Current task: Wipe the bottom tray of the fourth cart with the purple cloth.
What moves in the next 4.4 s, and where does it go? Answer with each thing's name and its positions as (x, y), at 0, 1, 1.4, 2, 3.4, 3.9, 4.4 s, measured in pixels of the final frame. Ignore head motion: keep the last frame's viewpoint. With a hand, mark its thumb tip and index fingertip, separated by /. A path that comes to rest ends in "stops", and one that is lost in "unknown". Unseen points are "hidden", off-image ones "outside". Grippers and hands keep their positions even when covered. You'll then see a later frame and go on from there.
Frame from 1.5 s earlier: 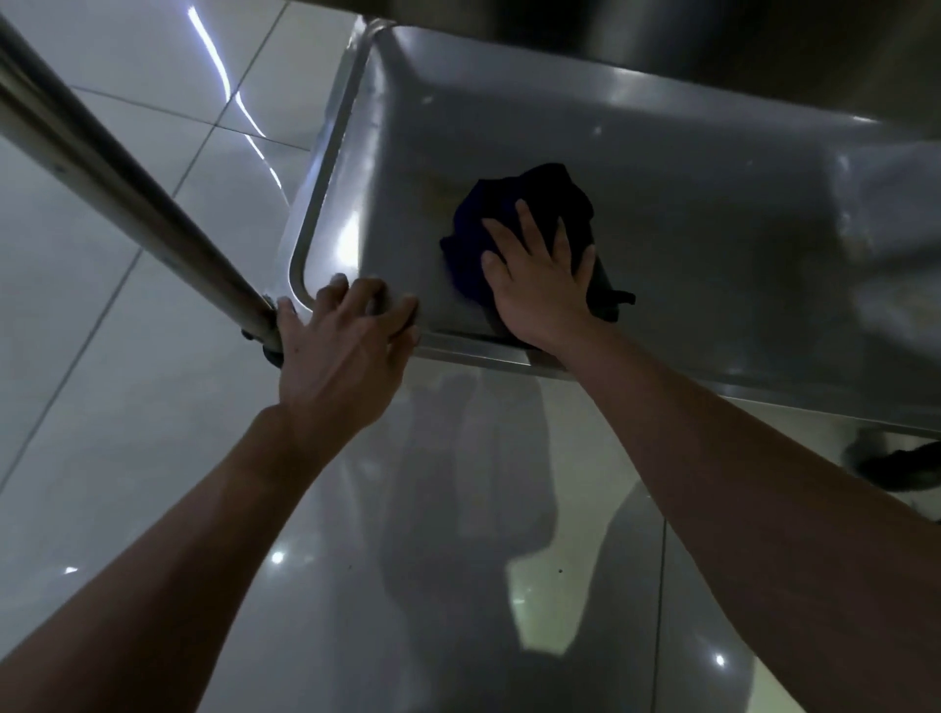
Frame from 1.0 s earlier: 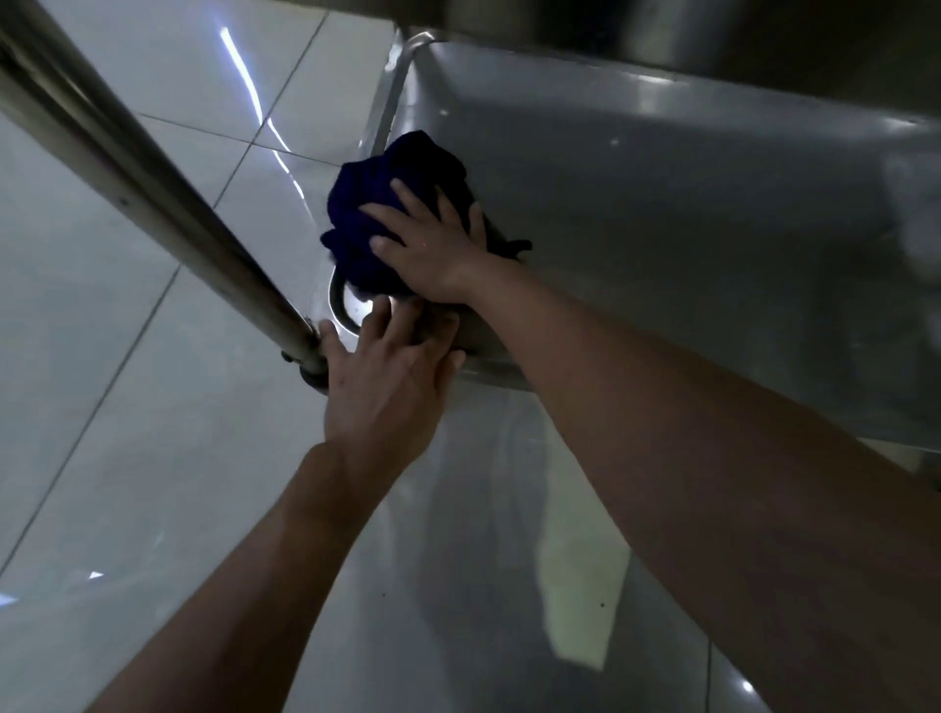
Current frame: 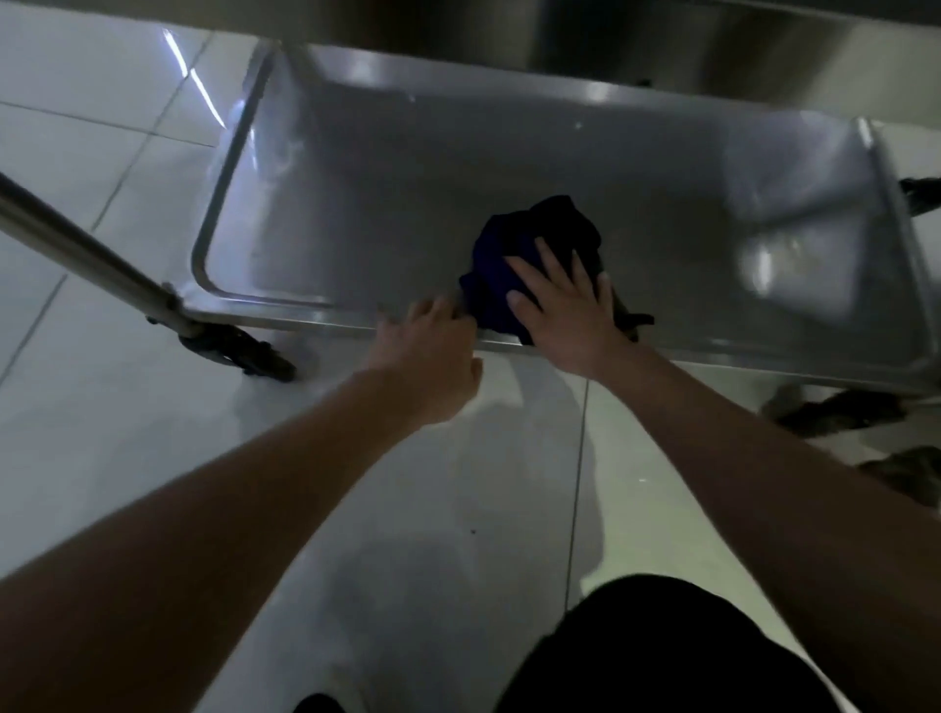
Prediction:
purple cloth: (535, 268) (635, 331) (750, 336) (839, 341) (731, 275) (852, 287) (773, 321)
left hand: (481, 356)/(471, 327) (539, 401)/(539, 352) (644, 405)/(651, 361) (641, 413)/(641, 369) (674, 366)/(642, 372) (645, 382)/(641, 360) (636, 376)/(638, 349)
right hand: (512, 289)/(509, 255) (614, 352)/(608, 313) (736, 360)/(726, 324) (810, 351)/(823, 318) (716, 282)/(716, 249) (828, 286)/(841, 257) (747, 342)/(753, 304)

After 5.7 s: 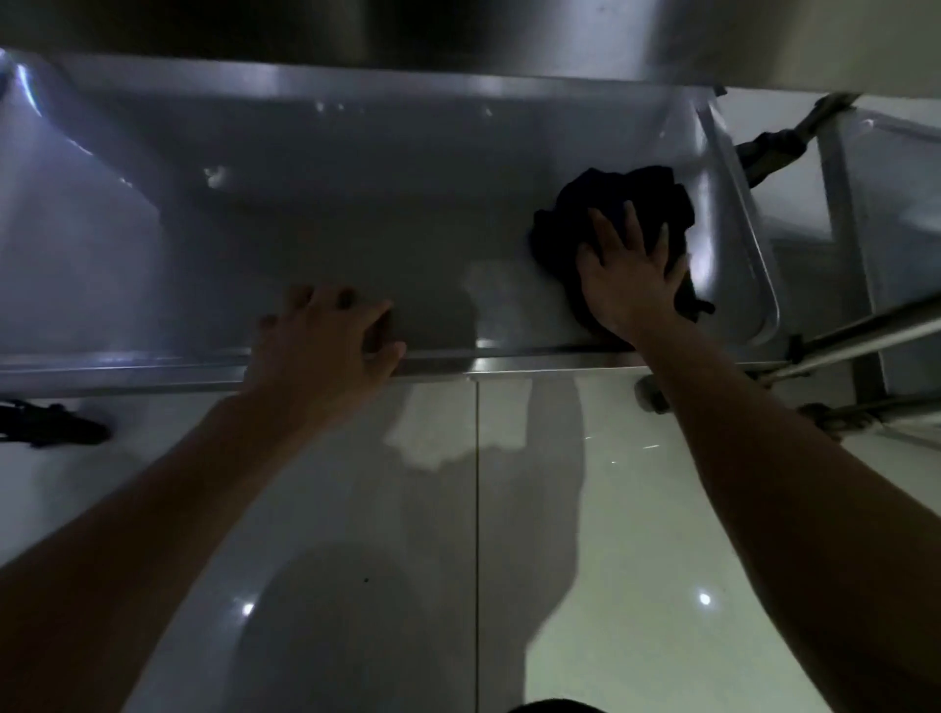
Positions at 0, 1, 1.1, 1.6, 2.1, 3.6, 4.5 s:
purple cloth: (615, 244) (605, 260) (602, 266) (576, 310) (627, 325) hidden hidden
left hand: (403, 341)/(386, 303) (422, 350)/(398, 286) (426, 347)/(400, 283) (421, 346)/(395, 295) (490, 383)/(494, 340) unknown
right hand: (583, 247)/(593, 209) (583, 276)/(587, 242) (581, 284)/(586, 247) (580, 350)/(579, 311) (651, 370)/(635, 315) unknown

